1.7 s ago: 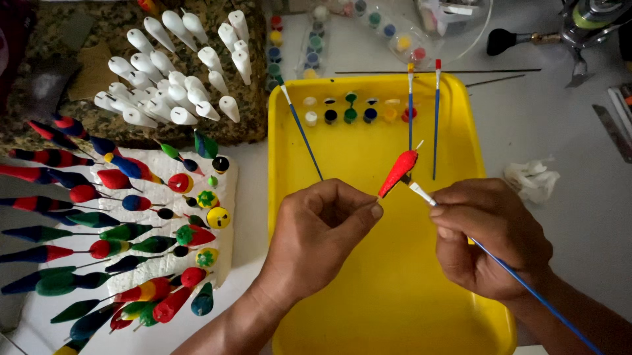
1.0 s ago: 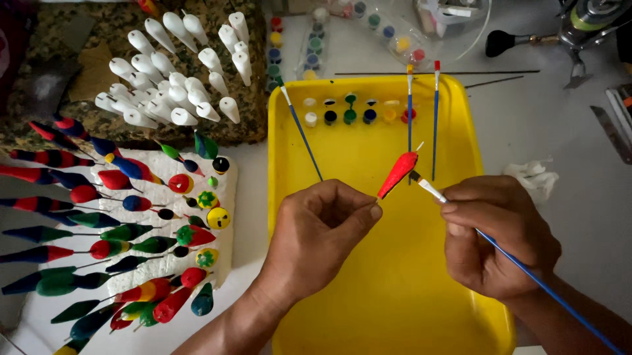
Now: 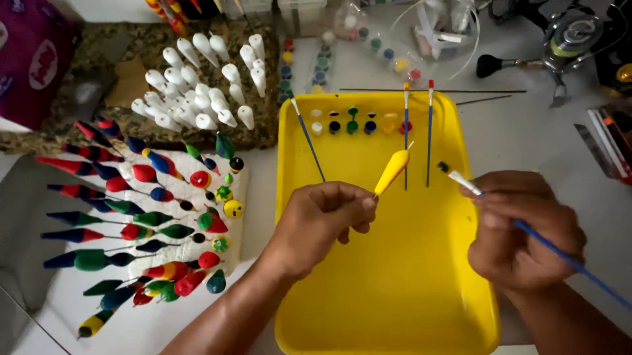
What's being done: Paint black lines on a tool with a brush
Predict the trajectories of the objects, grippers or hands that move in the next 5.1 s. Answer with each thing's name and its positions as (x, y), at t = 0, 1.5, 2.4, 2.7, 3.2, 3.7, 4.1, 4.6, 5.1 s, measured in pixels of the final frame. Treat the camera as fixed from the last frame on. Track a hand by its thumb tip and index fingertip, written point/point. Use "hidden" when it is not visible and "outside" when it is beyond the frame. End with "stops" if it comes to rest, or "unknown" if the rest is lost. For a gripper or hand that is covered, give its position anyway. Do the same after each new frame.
blue paintbrush with black tip: (541, 240) (467, 260) (475, 256) (477, 254) (478, 254) (481, 253) (478, 250) (488, 252) (486, 249)
right hand: (491, 208)/(494, 200) (422, 228)/(415, 221) (430, 219)/(423, 218) (433, 221)/(424, 215) (435, 222)/(428, 218) (433, 224)/(430, 214) (432, 216)/(429, 211) (440, 219)/(440, 211) (440, 213)/(435, 207)

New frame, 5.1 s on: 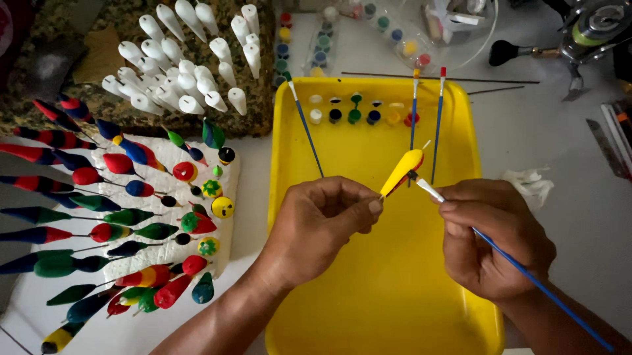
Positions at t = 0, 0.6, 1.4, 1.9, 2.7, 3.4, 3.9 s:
blue paintbrush with black tip: (509, 259) (520, 259) (515, 262) (519, 266) (568, 225) (545, 246) (539, 246)
right hand: (456, 216)/(450, 209) (460, 215)/(457, 208) (457, 213)/(455, 208) (461, 219)/(459, 212) (522, 207)/(516, 199) (481, 215)/(478, 209) (481, 215)/(473, 212)

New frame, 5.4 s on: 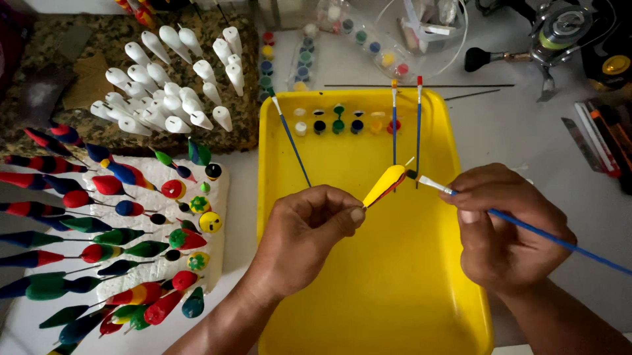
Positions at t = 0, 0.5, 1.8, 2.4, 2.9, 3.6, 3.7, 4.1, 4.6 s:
blue paintbrush with black tip: (521, 224) (522, 225) (527, 218) (513, 248) (504, 256) (487, 261) (489, 262) (485, 262) (484, 263)
right hand: (469, 202)/(459, 199) (468, 206)/(455, 199) (470, 198)/(459, 198) (454, 217)/(443, 212) (444, 222)/(436, 216) (431, 227)/(423, 220) stops

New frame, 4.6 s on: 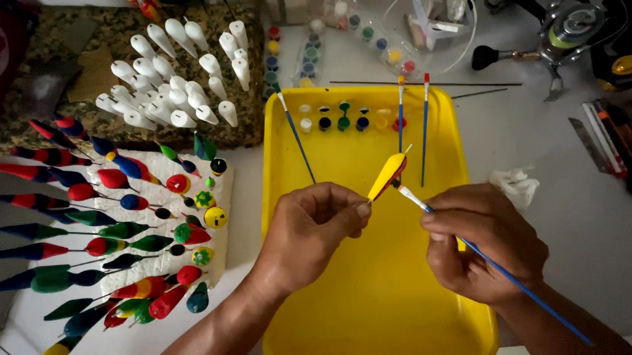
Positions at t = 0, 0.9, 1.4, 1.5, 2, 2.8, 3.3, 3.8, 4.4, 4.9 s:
red and yellow fishing float: (388, 176) (385, 173) (390, 173) (392, 174) (373, 161) (376, 176) (384, 183) (356, 152) (373, 162) (372, 159)
blue paintbrush with black tip: (494, 263) (467, 278) (557, 214) (557, 198) (549, 203) (570, 168) (622, 167) (567, 153) (569, 178) (572, 195)
left hand: (366, 208)/(366, 213) (365, 207)/(365, 210) (368, 205)/(367, 210) (369, 206)/(370, 212) (353, 201)/(355, 209) (363, 213)/(371, 214) (367, 216)/(374, 220) (350, 201)/(363, 200) (359, 202)/(370, 204) (354, 193)/(366, 204)
right hand: (441, 228)/(430, 219) (417, 241)/(407, 235) (531, 187)/(503, 184) (534, 177)/(511, 165) (532, 187)/(517, 162) (549, 151)/(542, 121) (605, 150)/(588, 133) (562, 145)/(541, 139) (556, 153)/(527, 140) (545, 178)/(512, 173)

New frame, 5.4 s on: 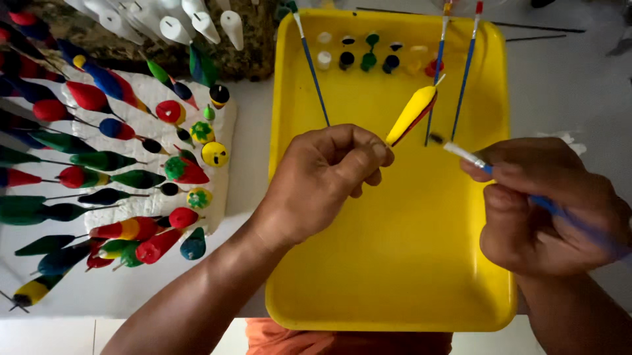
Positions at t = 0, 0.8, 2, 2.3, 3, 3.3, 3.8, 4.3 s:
blue paintbrush with black tip: (535, 197) (514, 228) (503, 215) (504, 215) (522, 230) (515, 221) (510, 218) (510, 217)
left hand: (374, 148)/(386, 160) (375, 152)/(386, 164) (383, 154)/(385, 163) (383, 152)/(384, 162) (377, 148)/(383, 158) (383, 155)/(386, 163) stops
right hand: (497, 186)/(497, 165) (456, 180)/(450, 180) (455, 169)/(445, 165) (452, 169)/(445, 166) (458, 179)/(454, 175) (460, 173)/(456, 170) (460, 169)/(454, 169) (458, 169)/(451, 170)

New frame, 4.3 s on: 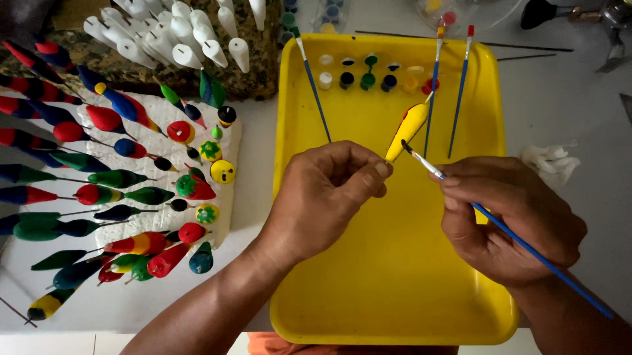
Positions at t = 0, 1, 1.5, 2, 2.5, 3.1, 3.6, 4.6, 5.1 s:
red and yellow fishing float: (408, 131) (405, 130) (406, 130) (405, 129) (406, 130) (407, 130) (413, 129) (320, 69) (324, 69)
blue paintbrush with black tip: (507, 229) (518, 232) (507, 225) (507, 227) (505, 225) (509, 225) (561, 224) (385, 28) (368, 31)
left hand: (386, 167)/(385, 174) (377, 164)/(388, 174) (378, 164)/(388, 176) (377, 163)/(390, 174) (380, 164)/(390, 176) (380, 163)/(391, 176) (387, 164)/(391, 176) (311, 120)/(323, 129) (313, 118)/(326, 129)
right hand: (455, 183)/(449, 183) (460, 181)/(453, 178) (455, 179)/(448, 176) (456, 179)/(446, 178) (458, 181)/(446, 178) (456, 181)/(447, 178) (504, 178)/(489, 172) (370, 48)/(363, 50) (354, 54)/(349, 55)

